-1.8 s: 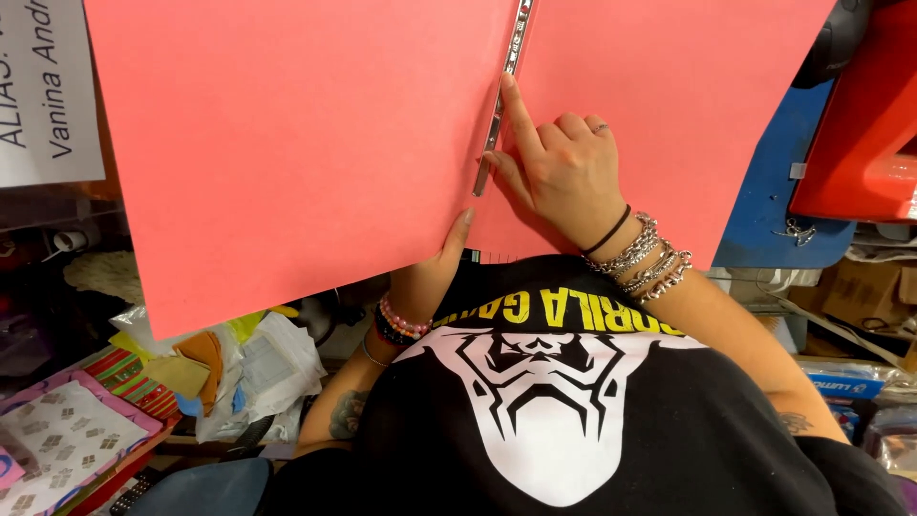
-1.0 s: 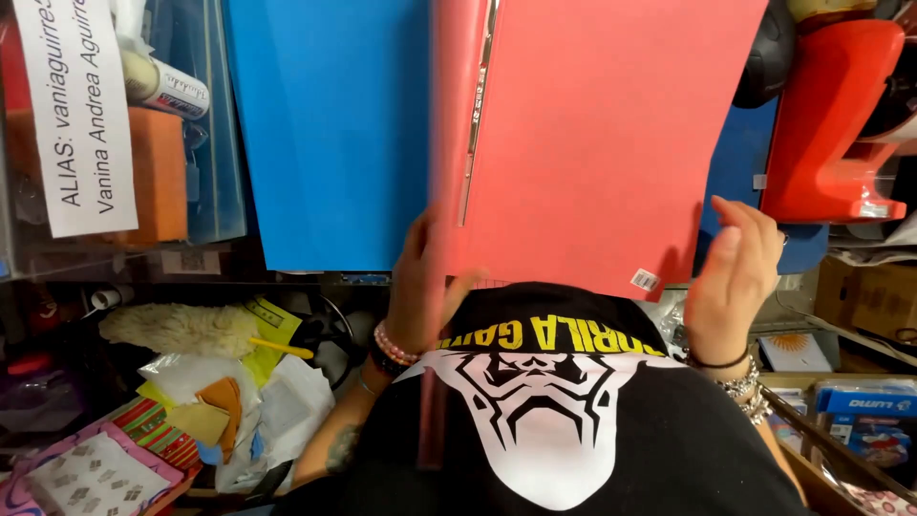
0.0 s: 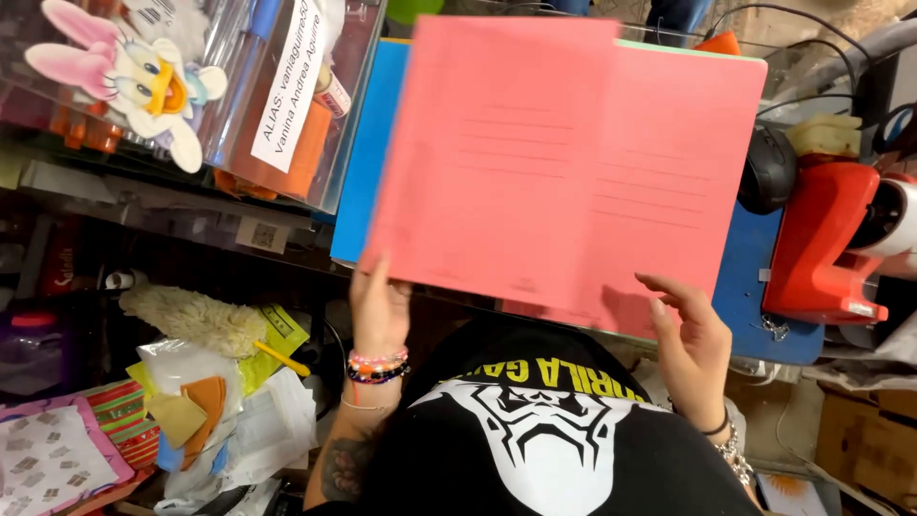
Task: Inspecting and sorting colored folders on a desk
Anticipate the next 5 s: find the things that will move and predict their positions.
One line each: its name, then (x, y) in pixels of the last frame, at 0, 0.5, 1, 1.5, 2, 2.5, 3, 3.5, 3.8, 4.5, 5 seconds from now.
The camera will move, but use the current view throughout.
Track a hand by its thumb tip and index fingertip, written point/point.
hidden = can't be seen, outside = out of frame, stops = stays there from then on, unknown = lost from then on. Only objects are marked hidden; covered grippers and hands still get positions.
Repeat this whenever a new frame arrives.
pink folder with metal fastener: (494, 158) (457, 149) stops
pink folder with metal fastener: (659, 186) (659, 186) (659, 186) (656, 197) (633, 201) (629, 192) (563, 188) (572, 190) (568, 181) stops
left hand: (399, 257)/(396, 241) (445, 288)/(441, 296) (558, 328)/(555, 252) (575, 321)/(558, 258) (576, 319)/(552, 270) (496, 302)/(493, 299) (509, 294)/(477, 276) (530, 283)/(497, 256) (532, 279)/(501, 248) stops
right hand: (662, 300)/(658, 275) (676, 298)/(716, 278) (710, 327)/(721, 297) (708, 332)/(737, 298) (742, 324)/(732, 310) (705, 326)/(730, 298) (575, 299)/(561, 260) (527, 283)/(538, 247) (531, 283)/(536, 245) (530, 253)/(554, 193) (531, 231)/(559, 177)

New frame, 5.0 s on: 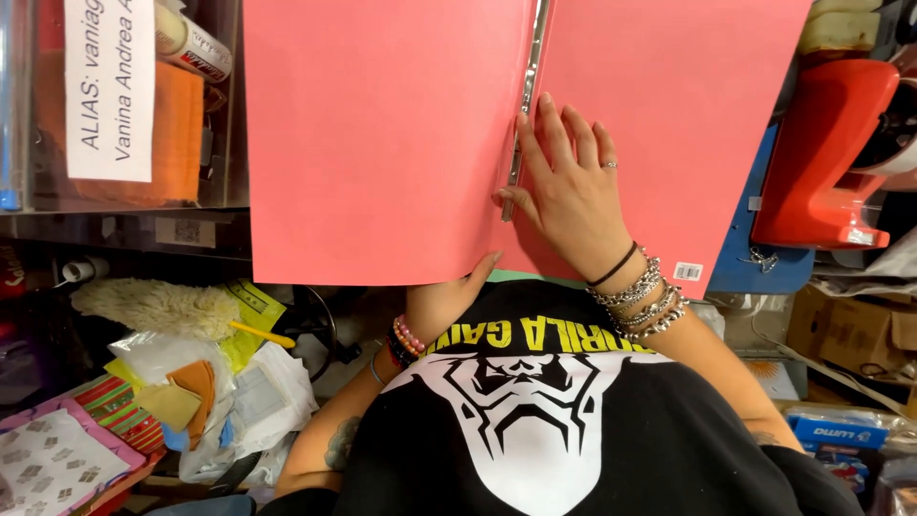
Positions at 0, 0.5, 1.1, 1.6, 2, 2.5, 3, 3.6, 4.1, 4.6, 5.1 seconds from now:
pink folder with metal fastener: (523, 122) (524, 126) (523, 139) (527, 118) (603, 115) (643, 128) (621, 94) (386, 90) stops
light green folder: (516, 275) (516, 275) (516, 275) (516, 275) (516, 275) (516, 275) (516, 275) (516, 275) (516, 275) (516, 275) (616, 136)
left hand: (500, 248)/(468, 215) (499, 251)/(461, 218) (498, 252)/(462, 215) (502, 253)/(465, 212) (500, 283)/(483, 231) (520, 272)/(486, 226) (424, 269)/(429, 255) (517, 219)/(528, 185) (525, 226)/(538, 186) (573, 293)/(586, 228) (637, 299)/(689, 239)
right hand: (494, 191)/(520, 119) (492, 179)/(523, 108) (499, 210)/(518, 133) (501, 200)/(520, 125) (659, 243)/(670, 198) (740, 256)/(722, 248) (672, 263)/(696, 225) (674, 263)/(687, 268) (694, 292)/(689, 293) (703, 296)/(688, 296) (677, 316)/(693, 288)

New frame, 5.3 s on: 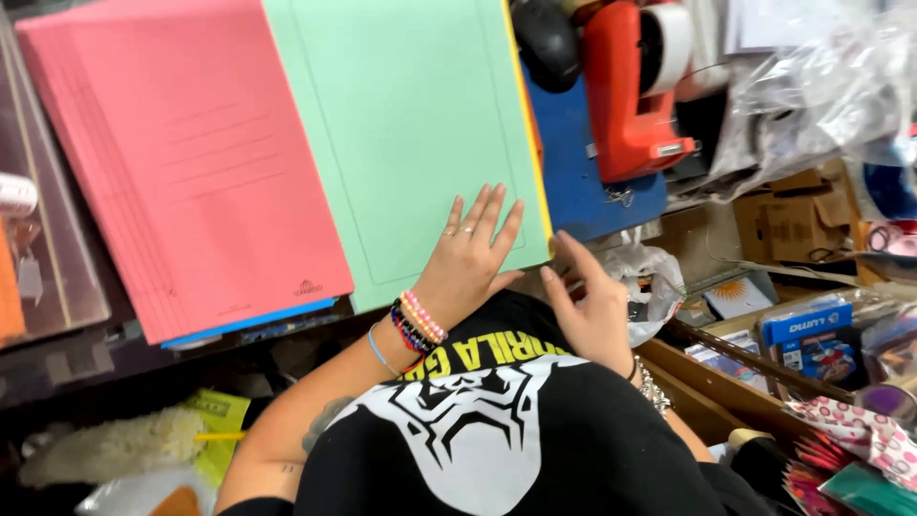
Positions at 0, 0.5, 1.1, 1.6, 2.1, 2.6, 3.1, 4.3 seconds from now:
light green folder: (408, 136) (410, 135) (435, 149) (414, 146) (432, 123) (440, 118) (481, 123) (204, 171)
left hand: (519, 273)/(525, 205) (532, 274)/(522, 203) (305, 337)/(305, 331) (253, 362)/(263, 353) (388, 298)/(354, 254) (398, 298)/(367, 250) (375, 279)/(362, 252) (187, 348)/(168, 366)
right hand: (547, 272)/(560, 236) (578, 261)/(568, 252) (560, 254)/(561, 238) (562, 231)/(557, 237) (574, 217)/(555, 230) (548, 238)/(555, 225) (579, 250)/(581, 226) (523, 266)/(547, 213)

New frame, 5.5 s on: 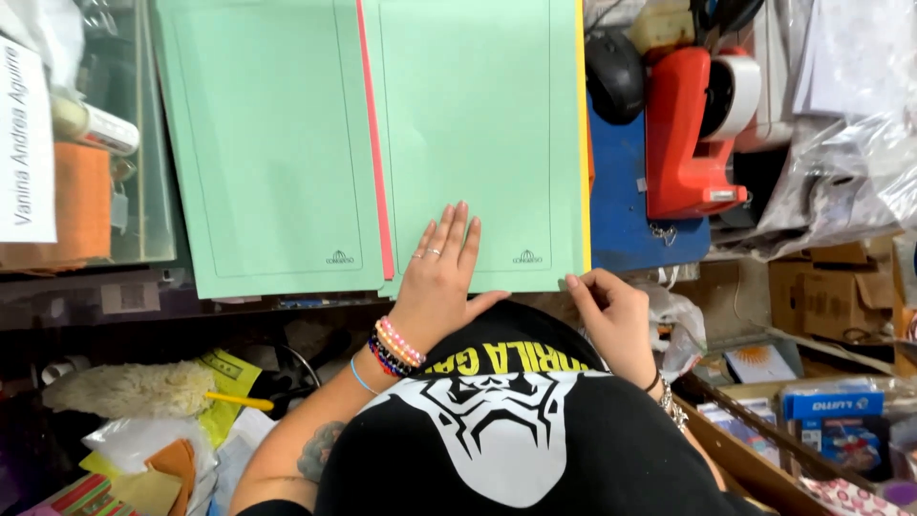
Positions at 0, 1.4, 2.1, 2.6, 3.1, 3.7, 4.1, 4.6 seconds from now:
light green folder: (480, 129) (530, 133) (384, 140) (270, 149) stops
light green folder: hidden (355, 129) (355, 129) (355, 129) (355, 129) (355, 129) (509, 149) (502, 145)
left hand: (513, 294)/(478, 220) (411, 309)/(408, 255) (260, 352)/(314, 325) (417, 306)/(398, 270) (471, 291)/(452, 246) (504, 294)/(494, 226) (515, 293)/(504, 233) (364, 304)/(348, 270)
right hand: (573, 277)/(569, 297) (598, 261)/(607, 223) (536, 267)/(532, 221) (549, 287)/(582, 238) (565, 285)/(595, 256) (577, 291)/(588, 276) (557, 323)/(567, 265) (608, 262)/(602, 250)

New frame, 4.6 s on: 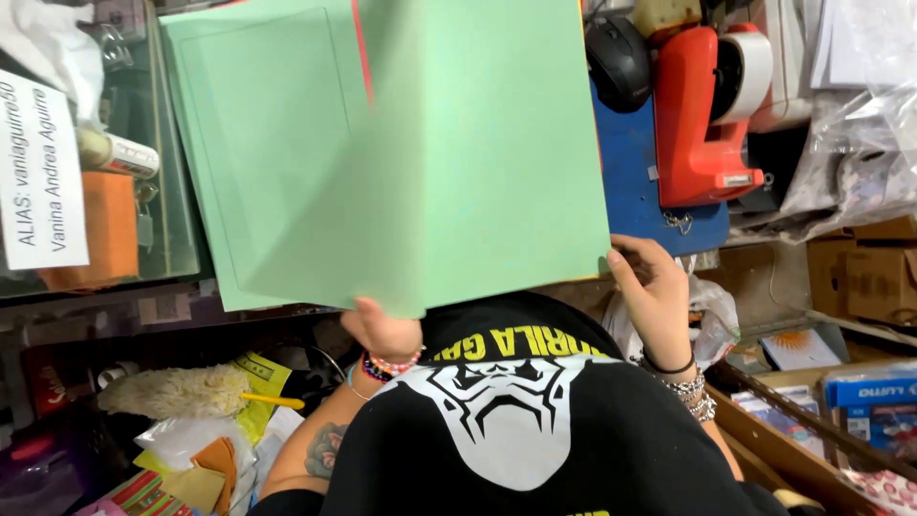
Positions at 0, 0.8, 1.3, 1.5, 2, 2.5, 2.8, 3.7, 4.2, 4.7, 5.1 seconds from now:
light green folder: (494, 143) (566, 121) (274, 174) (282, 159) stops
bright yellow folder: (594, 163) (594, 163) (594, 163) (594, 163) (594, 163) (594, 163) (488, 151) (460, 133) (433, 140) (505, 149) (507, 145)
left hand: (376, 305)/(358, 273) (450, 330)/(406, 281) (395, 302)/(360, 266) (419, 307)/(390, 259) (446, 283)/(430, 247) (502, 290)/(494, 240) (538, 299)/(530, 233) (417, 289)/(421, 284) (398, 329)/(396, 286) (511, 317)/(488, 237) (508, 307)/(491, 237)
right hand: (619, 252)/(613, 240) (635, 226)/(648, 181) (542, 235)/(537, 214) (567, 262)/(600, 211) (572, 282)/(606, 224) (564, 285)/(588, 252) (561, 285)/(588, 238) (603, 258)/(614, 248) (599, 246)/(588, 211) (613, 233)/(565, 206) (599, 242)/(563, 186)

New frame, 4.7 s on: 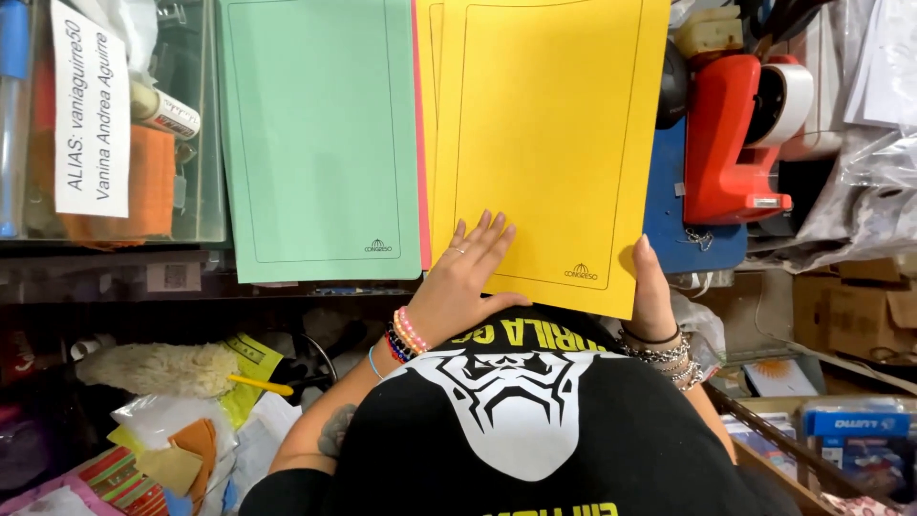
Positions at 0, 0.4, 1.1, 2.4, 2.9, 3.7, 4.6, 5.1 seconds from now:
bright yellow folder: (545, 143) (547, 139) (539, 150) (339, 136) (323, 135) stops
left hand: (533, 309)/(518, 229) (529, 300)/(520, 229) (525, 277)/(513, 280) (423, 288)/(386, 265) (457, 258)/(449, 216) (523, 285)/(508, 216) (524, 289)/(509, 224) (541, 295)/(524, 229)
right hand: (644, 234)/(596, 205) (635, 240)/(597, 186) (631, 233)/(597, 189) (542, 225)/(529, 202) (590, 288)/(642, 219) (629, 272)/(626, 265) (631, 260)/(618, 259) (625, 260)/(598, 229)

